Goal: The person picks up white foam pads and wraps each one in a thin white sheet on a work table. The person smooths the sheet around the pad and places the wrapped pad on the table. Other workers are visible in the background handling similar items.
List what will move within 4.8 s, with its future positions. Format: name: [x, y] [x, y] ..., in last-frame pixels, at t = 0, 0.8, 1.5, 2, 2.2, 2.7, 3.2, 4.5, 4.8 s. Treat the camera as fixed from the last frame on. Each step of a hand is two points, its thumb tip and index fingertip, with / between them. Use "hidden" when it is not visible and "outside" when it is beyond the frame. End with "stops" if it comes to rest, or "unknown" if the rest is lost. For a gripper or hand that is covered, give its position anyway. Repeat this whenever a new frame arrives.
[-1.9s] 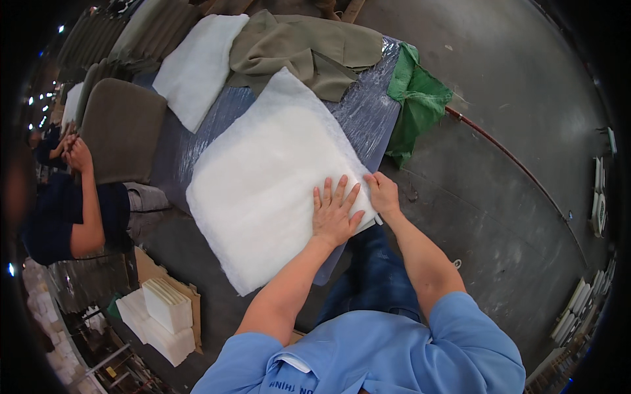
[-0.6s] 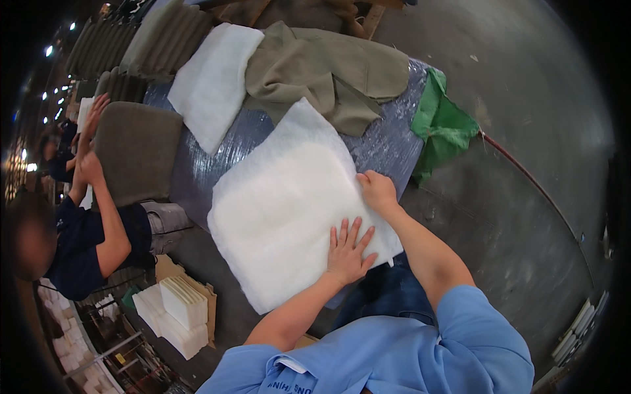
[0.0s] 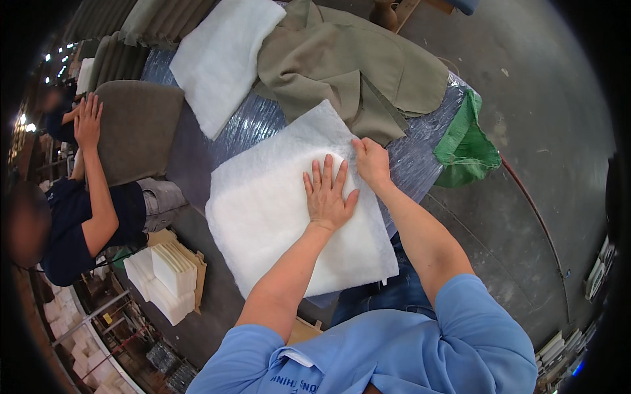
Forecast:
thin white batting sheet: [296, 207] [298, 205] [301, 213] [299, 215] [301, 217] [288, 229] [278, 229] [286, 219] [282, 223]
white foam pad: [296, 217] [297, 215] [300, 224] [295, 225] [297, 227] [291, 236] [279, 243] [288, 229] [284, 232]
left hand: [356, 191]/[344, 160] [357, 192]/[344, 160] [353, 194]/[341, 164] [365, 236]/[362, 207] [366, 238]/[363, 208] [328, 258]/[317, 235] [239, 276]/[235, 275] [233, 230]/[241, 235] [217, 226]/[233, 230]
right hand: [354, 139]/[359, 150] [365, 162]/[370, 173] [372, 202]/[377, 212] [380, 223]/[384, 227] [389, 225]/[389, 231] [417, 244]/[438, 227] [295, 286]/[265, 250] [251, 249]/[247, 227] [246, 251]/[243, 228]

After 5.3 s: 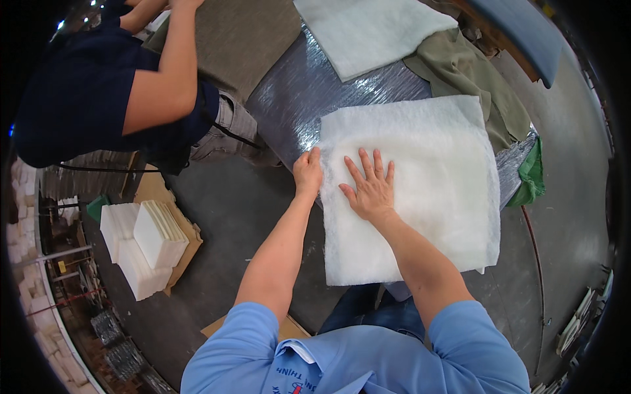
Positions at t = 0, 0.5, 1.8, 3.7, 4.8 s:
left hand: [317, 144]/[318, 155] [315, 123]/[323, 130] [324, 219]/[329, 223] [320, 232]/[324, 234] [331, 250]/[346, 247]

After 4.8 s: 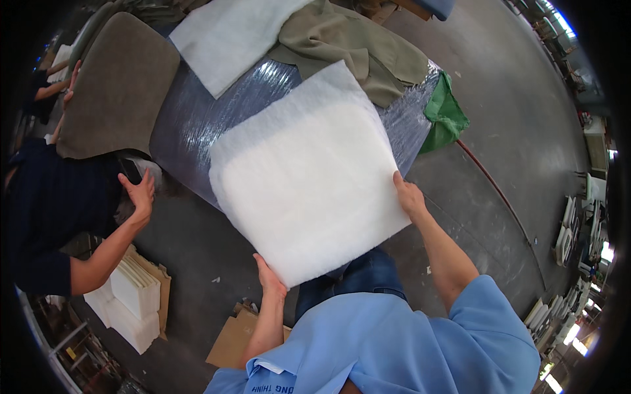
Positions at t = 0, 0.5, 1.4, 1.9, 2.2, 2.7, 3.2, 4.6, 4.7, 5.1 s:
thin white batting sheet: [311, 175] [310, 186] [311, 182] [313, 184] [312, 185] [314, 184] [319, 185] [310, 189] [308, 192] [303, 188]
white foam pad: [314, 185] [316, 198] [318, 194] [321, 196] [319, 198] [320, 197] [324, 196] [314, 197] [313, 200] [308, 197]
left hand: [253, 252]/[270, 244] [253, 260]/[256, 259] [234, 212]/[248, 214] [237, 191]/[236, 196] [221, 191]/[234, 196] [225, 183]/[224, 185] [215, 176]/[230, 179] [272, 260]/[283, 257] [271, 260]/[282, 256] [277, 245]/[283, 244]
right hand: [394, 174]/[395, 190] [403, 179]/[412, 176] [364, 157]/[377, 159] [353, 137]/[369, 133] [346, 128]/[361, 133] [349, 119]/[364, 108] [354, 91]/[358, 110] [387, 171]/[390, 152] [362, 185]/[360, 154] [309, 235]/[294, 209]

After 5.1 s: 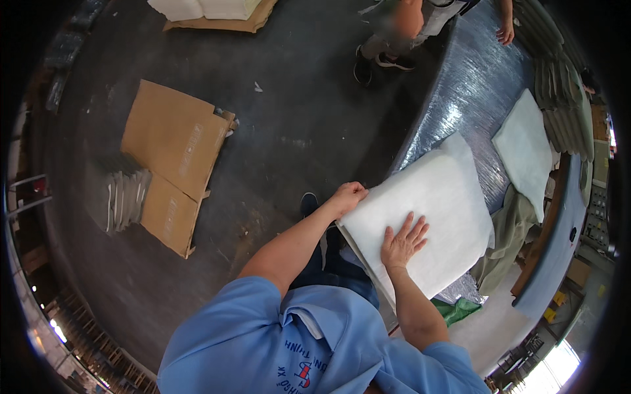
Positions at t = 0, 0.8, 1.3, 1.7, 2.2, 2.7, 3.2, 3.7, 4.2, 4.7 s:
thin white batting sheet: [422, 217] [426, 220] [427, 221] [425, 224] [421, 223] [424, 227] [417, 221] [417, 221] [415, 228] [495, 245]
white foam pad: [416, 222] [418, 226] [421, 227] [418, 229] [414, 229] [418, 233] [409, 225] [409, 225] [412, 229] [480, 244]
left hand: [369, 191]/[367, 195] [355, 198]/[356, 202] [389, 180]/[384, 173] [383, 176]/[372, 171] [344, 186]/[335, 200] [380, 180]/[371, 171] [369, 165]/[356, 166] [368, 159]/[352, 166] [444, 149]/[427, 152] [538, 139]/[522, 136]
right hand: [387, 227]/[413, 213] [382, 226]/[407, 213] [381, 225]/[405, 211] [379, 225]/[403, 211] [380, 223]/[404, 210] [437, 271]/[447, 271] [427, 306]/[411, 295] [432, 299]/[419, 294] [460, 268]/[449, 266] [475, 318]/[480, 306]

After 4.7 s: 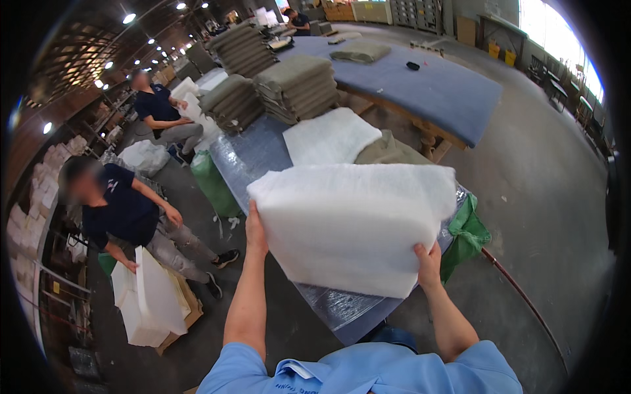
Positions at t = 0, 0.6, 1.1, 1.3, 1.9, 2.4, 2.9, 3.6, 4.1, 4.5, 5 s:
thin white batting sheet: [350, 225] [315, 287] [361, 222] [356, 249] [351, 278] [354, 272] [351, 272] [350, 272] [355, 267] [359, 259] [359, 259]
white foam pad: [345, 241] [327, 260] [362, 242] [354, 270] [349, 290] [354, 282] [350, 284] [349, 287] [355, 278] [361, 272] [361, 272]
small white batting scrap: hidden hidden hidden hidden hidden hidden [392, 227] [401, 229] [436, 196] [411, 221] [408, 236]
left hand: [250, 202]/[265, 199] [304, 279]/[310, 270] [327, 275]/[297, 265] [352, 301]/[327, 284] [372, 306]/[357, 286] [408, 246]/[382, 224] [394, 241]/[380, 220] [395, 242]/[380, 225] [401, 235]/[384, 213] [407, 223]/[404, 225] [401, 237]/[397, 239]
right hand: [415, 245]/[415, 232] [383, 297]/[384, 279] [408, 233]/[403, 225] [407, 241]/[399, 239] [407, 228]/[410, 237] [391, 229]/[388, 229] [389, 231]/[392, 232] [397, 229]/[399, 235] [434, 201]/[432, 202] [414, 226]/[411, 220] [412, 233]/[409, 234]

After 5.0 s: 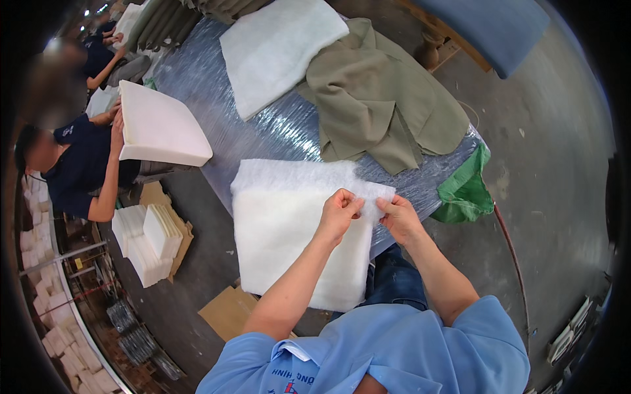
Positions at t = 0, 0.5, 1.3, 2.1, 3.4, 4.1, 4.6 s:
thin white batting sheet: [300, 230] [304, 233] [292, 251] [286, 261] [287, 266] [304, 237] [294, 233]
small white batting scrap: [373, 198] [394, 211] [357, 238] [355, 207] [349, 202] hidden hidden
left hand: [362, 199]/[356, 201] [341, 183]/[342, 165] [331, 256]/[340, 251] [313, 260]/[326, 253] [303, 254]/[315, 249] [336, 191]/[343, 183] [347, 222]/[336, 197]
right hand: [380, 196]/[376, 193] [399, 206]/[393, 202] [366, 254]/[362, 247] [347, 210]/[355, 200] [347, 201]/[345, 195] [382, 195]/[374, 191] [346, 225]/[348, 198]

